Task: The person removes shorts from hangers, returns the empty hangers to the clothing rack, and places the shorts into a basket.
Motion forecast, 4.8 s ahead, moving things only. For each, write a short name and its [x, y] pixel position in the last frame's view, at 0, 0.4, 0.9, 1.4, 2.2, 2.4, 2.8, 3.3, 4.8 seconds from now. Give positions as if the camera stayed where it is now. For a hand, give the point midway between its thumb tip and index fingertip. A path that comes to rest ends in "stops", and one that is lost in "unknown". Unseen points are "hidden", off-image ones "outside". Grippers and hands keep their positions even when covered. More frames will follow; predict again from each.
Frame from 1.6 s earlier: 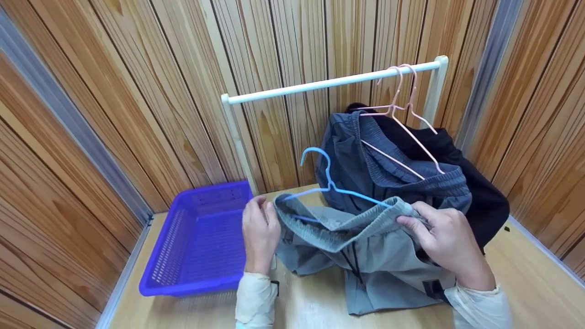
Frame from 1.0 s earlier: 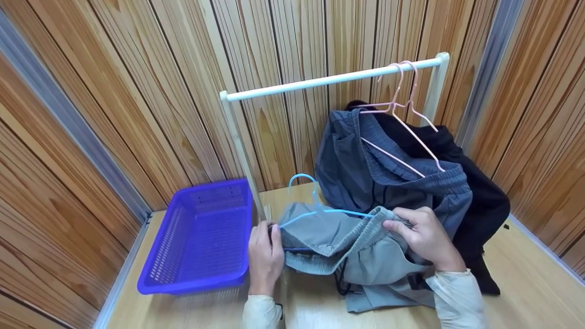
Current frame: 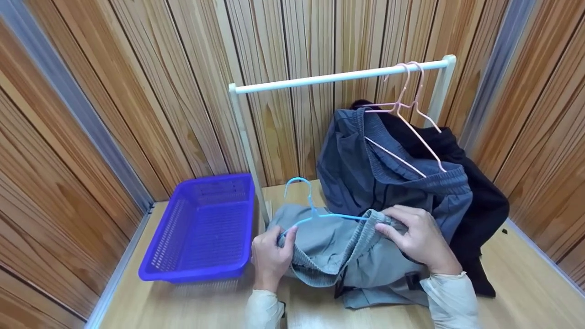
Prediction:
blue wire hanger: [318, 224] [318, 226] [321, 227] [320, 227] [315, 224] [314, 225] [313, 223] [303, 218] [308, 227]
left hand: [293, 237] [293, 238] [294, 238] [293, 237] [288, 235] [286, 236] [284, 236] [273, 234] [275, 240]
right hand: [381, 222] [371, 216] [386, 216] [408, 212] [419, 209] [420, 208] [421, 206] [417, 208] [354, 230]

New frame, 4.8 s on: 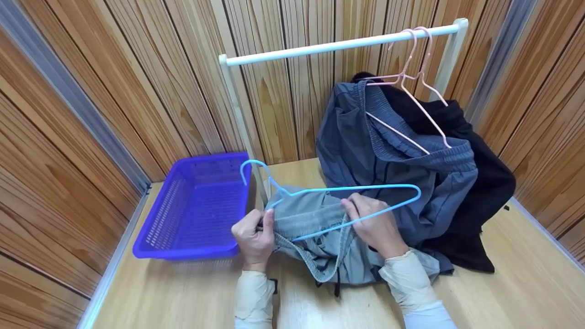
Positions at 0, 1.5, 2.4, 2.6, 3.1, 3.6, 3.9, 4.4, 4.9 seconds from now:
blue wire hanger: [306, 206] [309, 212] [311, 213] [315, 213] [328, 209] [341, 207] [347, 206] [354, 206] [373, 199]
left hand: [273, 219] [280, 221] [284, 221] [285, 219] [270, 217] [266, 217] [265, 217] [260, 215] [255, 215]
right hand: [353, 208] [402, 184] [379, 209] [386, 209] [405, 208] [422, 208] [428, 209] [436, 211] [454, 207]

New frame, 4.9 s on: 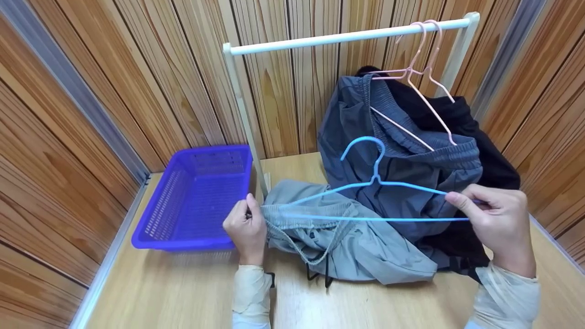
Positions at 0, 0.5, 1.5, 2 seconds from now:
blue wire hanger: [376, 195] [376, 175] [360, 159] [342, 148]
left hand: [256, 208] [267, 207] [269, 201] [263, 171]
right hand: [458, 205] [458, 195] [435, 187] [414, 177]

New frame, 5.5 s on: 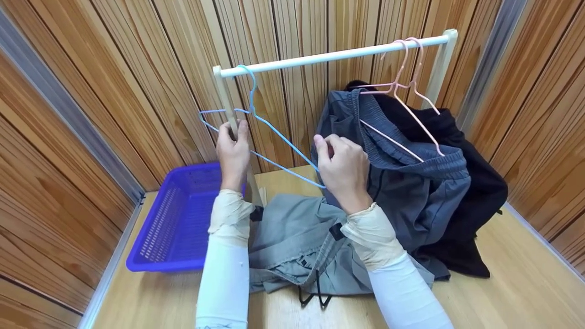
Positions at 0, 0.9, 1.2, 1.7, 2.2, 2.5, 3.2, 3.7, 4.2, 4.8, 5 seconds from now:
left hand: [247, 123] [247, 127] [242, 140] [227, 165] [204, 194] [196, 206] [164, 236] [144, 248] [144, 250] stops
right hand: [324, 144] [329, 155] [334, 168] [331, 204] [321, 220] [304, 228] [289, 257] [300, 251] [299, 263] stops

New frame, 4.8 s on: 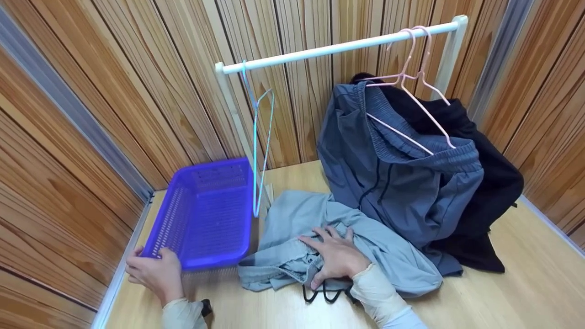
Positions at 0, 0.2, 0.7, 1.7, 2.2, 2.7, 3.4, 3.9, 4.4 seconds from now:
light grey-green shorts: [336, 245] [335, 246] [330, 255] [320, 250] [316, 266] [313, 279] [315, 280] [311, 283] [309, 288]
right hand: [308, 261] [310, 260] [320, 257] [337, 209] unknown

